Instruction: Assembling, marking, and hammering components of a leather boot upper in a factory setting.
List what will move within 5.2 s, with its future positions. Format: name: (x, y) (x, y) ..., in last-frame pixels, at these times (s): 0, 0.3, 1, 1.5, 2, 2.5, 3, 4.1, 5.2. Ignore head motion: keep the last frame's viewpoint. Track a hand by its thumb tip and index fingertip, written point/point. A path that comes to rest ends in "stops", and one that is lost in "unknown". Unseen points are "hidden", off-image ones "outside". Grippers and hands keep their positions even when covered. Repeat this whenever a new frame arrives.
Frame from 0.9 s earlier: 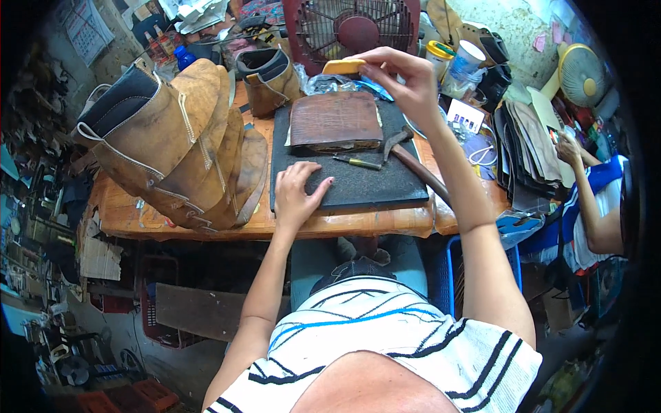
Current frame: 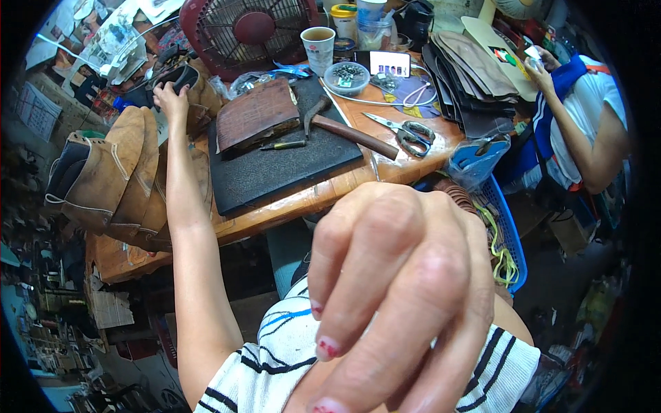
yellow cracker: hidden hidden (389, 389) (380, 192) (364, 112) (355, 80) stops
brown leather boot upper: (196, 89) (191, 93) (157, 64) (165, 67) (182, 176) (252, 201) (230, 221) (230, 188) (221, 193)
left hand: (184, 86)/(173, 82) (176, 82)/(164, 84) (144, 52)/(129, 56) (138, 39)/(128, 41) (212, 212)/(181, 212) (307, 271)/(291, 272) (211, 236)/(251, 191) (237, 183)/(211, 180) (234, 195)/(255, 174)
right hand: (410, 409)/outside (402, 407)/outside (388, 360)/(380, 369) (356, 65)/(356, 63) (372, 80)/(371, 76) (302, 172)/(285, 147) (279, 205)/(264, 150) (254, 263)/(238, 217) (271, 240)/(248, 237)

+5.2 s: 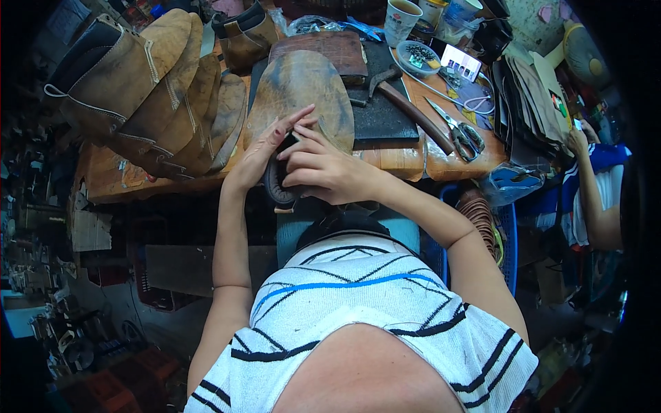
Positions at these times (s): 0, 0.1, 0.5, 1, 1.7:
metal scissors: (456, 131) (456, 131) (455, 128) (457, 128) (377, 142)
left hand: (284, 132)/(308, 117) (287, 128)/(312, 126) (300, 112)/(305, 130) (308, 112)/(309, 122) (308, 113)/(309, 123)
right hand: (306, 194)/(284, 184) (320, 195)/(301, 185) (470, 140)/(474, 130) (470, 139)/(473, 130) (394, 161)/(402, 144)

